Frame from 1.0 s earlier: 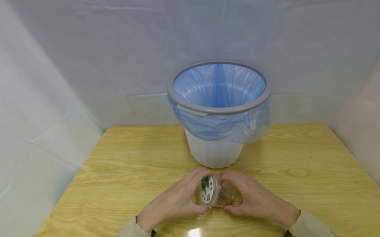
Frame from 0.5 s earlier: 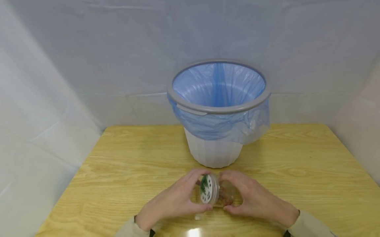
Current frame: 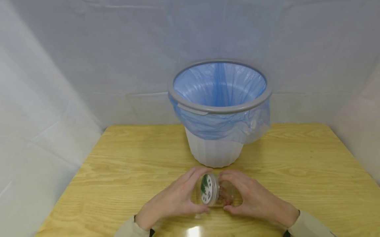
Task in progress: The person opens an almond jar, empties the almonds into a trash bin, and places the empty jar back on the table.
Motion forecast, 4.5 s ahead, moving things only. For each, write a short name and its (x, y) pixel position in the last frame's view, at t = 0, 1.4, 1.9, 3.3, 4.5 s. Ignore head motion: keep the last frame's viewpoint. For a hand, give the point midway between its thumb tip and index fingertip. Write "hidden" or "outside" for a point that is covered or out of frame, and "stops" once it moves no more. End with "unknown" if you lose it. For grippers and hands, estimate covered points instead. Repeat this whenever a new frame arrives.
round clear jar lid with white liner: (208, 190) (204, 189) (201, 188) (198, 198) (198, 197)
left hand: (205, 187) (202, 185) (199, 185) (190, 195) (190, 188)

